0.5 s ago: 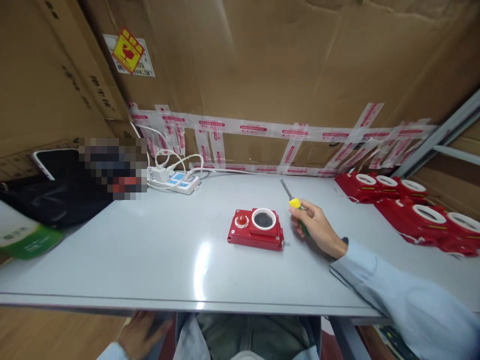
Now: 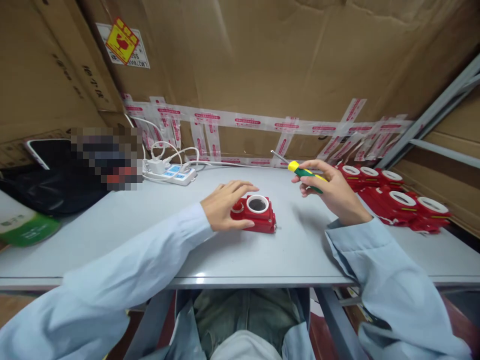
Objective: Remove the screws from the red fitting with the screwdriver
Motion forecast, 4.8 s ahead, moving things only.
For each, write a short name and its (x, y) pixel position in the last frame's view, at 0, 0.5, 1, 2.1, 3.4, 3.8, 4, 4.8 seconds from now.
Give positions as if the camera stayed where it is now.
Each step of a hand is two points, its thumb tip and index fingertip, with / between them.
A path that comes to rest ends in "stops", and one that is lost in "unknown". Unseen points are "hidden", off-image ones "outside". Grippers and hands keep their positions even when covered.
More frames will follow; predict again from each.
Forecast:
red fitting with white ring: (253, 214) (251, 219) (250, 221) (241, 214) (236, 202) (224, 187) (225, 188) (244, 216)
green and yellow screwdriver: (300, 172) (288, 180) (310, 192) (294, 200) (309, 203) (258, 220) (255, 227) (289, 194)
small T-shaped metal hammer: hidden hidden hidden (260, 235) (260, 235) (260, 235) (238, 225) (246, 253)
left hand: (256, 221)/(259, 191) (253, 235)/(256, 202) (253, 229)/(253, 205) (243, 229)/(247, 199) (238, 218)/(240, 187) (229, 200)/(225, 172) (230, 204)/(228, 175) (249, 233)/(256, 198)
right hand: (300, 180)/(300, 169) (292, 182)/(283, 177) (304, 182)/(302, 191) (292, 190)/(295, 196) (292, 193)/(298, 201) (248, 230)/(249, 213) (253, 236)/(251, 232) (273, 179)/(286, 189)

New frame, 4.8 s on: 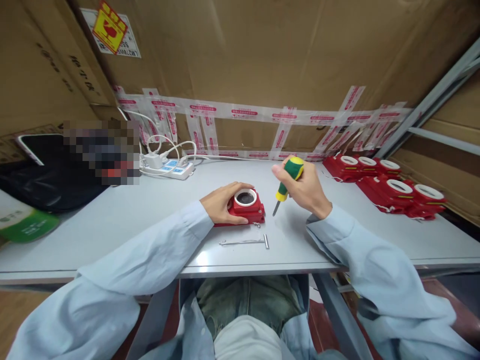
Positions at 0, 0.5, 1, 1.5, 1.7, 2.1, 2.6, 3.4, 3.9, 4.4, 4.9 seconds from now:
green and yellow screwdriver: (287, 182) (281, 177) (269, 176) (270, 174) (271, 175) (271, 174) (268, 173) (267, 173) (274, 175) stops
left hand: (249, 223)/(255, 189) (248, 222)/(254, 189) (248, 222)/(254, 190) (247, 222)/(254, 190) (248, 222)/(254, 190) (248, 222)/(254, 190) (248, 222)/(254, 190) (248, 222)/(254, 189) (258, 215)/(260, 186) (275, 201)/(267, 187) (272, 204)/(267, 199)
right hand: (272, 168)/(285, 178) (274, 159)/(284, 164) (252, 163)/(264, 157) (260, 164)/(262, 161) (260, 162)/(270, 161) (257, 164)/(268, 160) (258, 165)/(265, 158) (260, 172)/(259, 158) (265, 171)/(267, 148) (259, 173)/(265, 152) (255, 174)/(262, 157)

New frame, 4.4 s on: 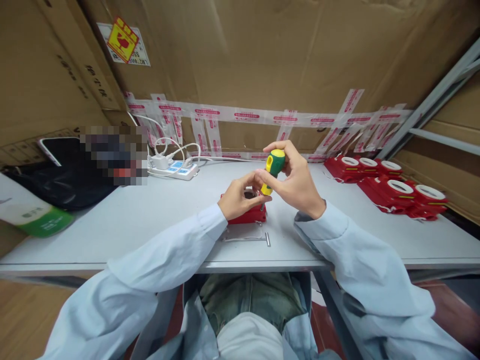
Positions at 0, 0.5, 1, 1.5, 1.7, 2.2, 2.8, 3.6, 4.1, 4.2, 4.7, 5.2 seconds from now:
green and yellow screwdriver: (271, 174) (273, 174) (268, 171) (272, 172) (272, 172) (276, 169) (303, 156) (287, 161) (275, 165) (273, 165) (267, 165) (265, 168)
left hand: (275, 200)/(267, 187) (272, 203)/(268, 199) (268, 201)/(268, 202) (271, 202)/(262, 204) (271, 206)/(268, 196) (268, 206)/(261, 205) (262, 238)/(259, 240) (254, 211)/(255, 202) (256, 218)/(257, 190) (256, 218)/(257, 191) (255, 220)/(257, 193) (260, 213)/(258, 192)
right hand: (259, 173)/(265, 154) (256, 175)/(263, 158) (258, 174)/(264, 169) (260, 176)/(265, 171) (260, 175)/(265, 172) (264, 169)/(267, 164) (298, 143)/(294, 143) (273, 159)/(286, 148) (262, 164)/(276, 154) (260, 164)/(275, 153) (252, 161)/(266, 146) (259, 159)/(255, 149)

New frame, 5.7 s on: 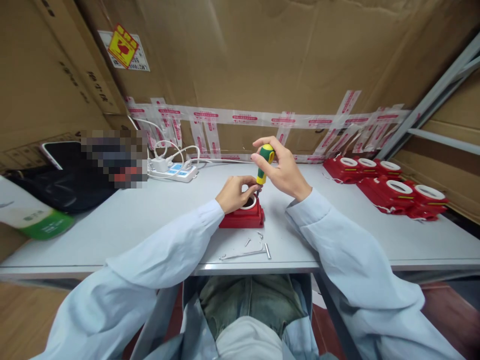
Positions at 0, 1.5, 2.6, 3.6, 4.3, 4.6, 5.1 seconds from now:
green and yellow screwdriver: (263, 167) (265, 165) (261, 164) (259, 162) (288, 143) (283, 154) (283, 157)
left hand: (260, 186)/(261, 191) (266, 188)/(259, 189) (266, 187)/(261, 190) (265, 192)/(260, 192) (261, 189)/(262, 184) (254, 239)/(251, 239) (254, 256)/(256, 249)
right hand: (253, 156)/(254, 148) (253, 163)/(258, 147) (252, 162)/(258, 154) (255, 168)/(257, 162) (279, 144)/(289, 142) (275, 150)/(290, 139) (273, 156)/(291, 143)

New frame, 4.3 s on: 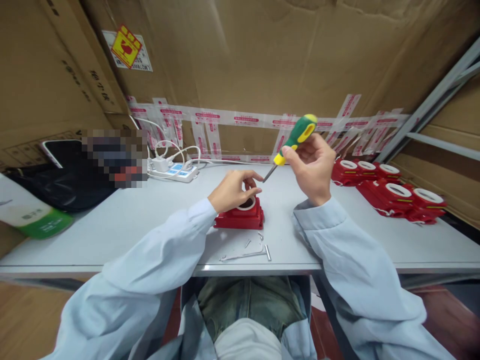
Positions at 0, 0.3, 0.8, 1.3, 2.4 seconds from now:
red fitting with white ring: (240, 214) (240, 214) (240, 214) (240, 214) (258, 216)
green and yellow screwdriver: (290, 145) (285, 156) (284, 158) (284, 159) (252, 170)
small silver screw: (261, 182) hidden hidden hidden (256, 246)
left hand: (262, 191)/(263, 185) (254, 240)/(252, 240) (254, 258)/(256, 250) (246, 244)/(252, 236) (249, 226)/(249, 206)
right hand: (281, 146)/(291, 144) (277, 152)/(292, 141) (275, 157)/(293, 145) (275, 159)/(291, 145) (248, 172)/(249, 148)

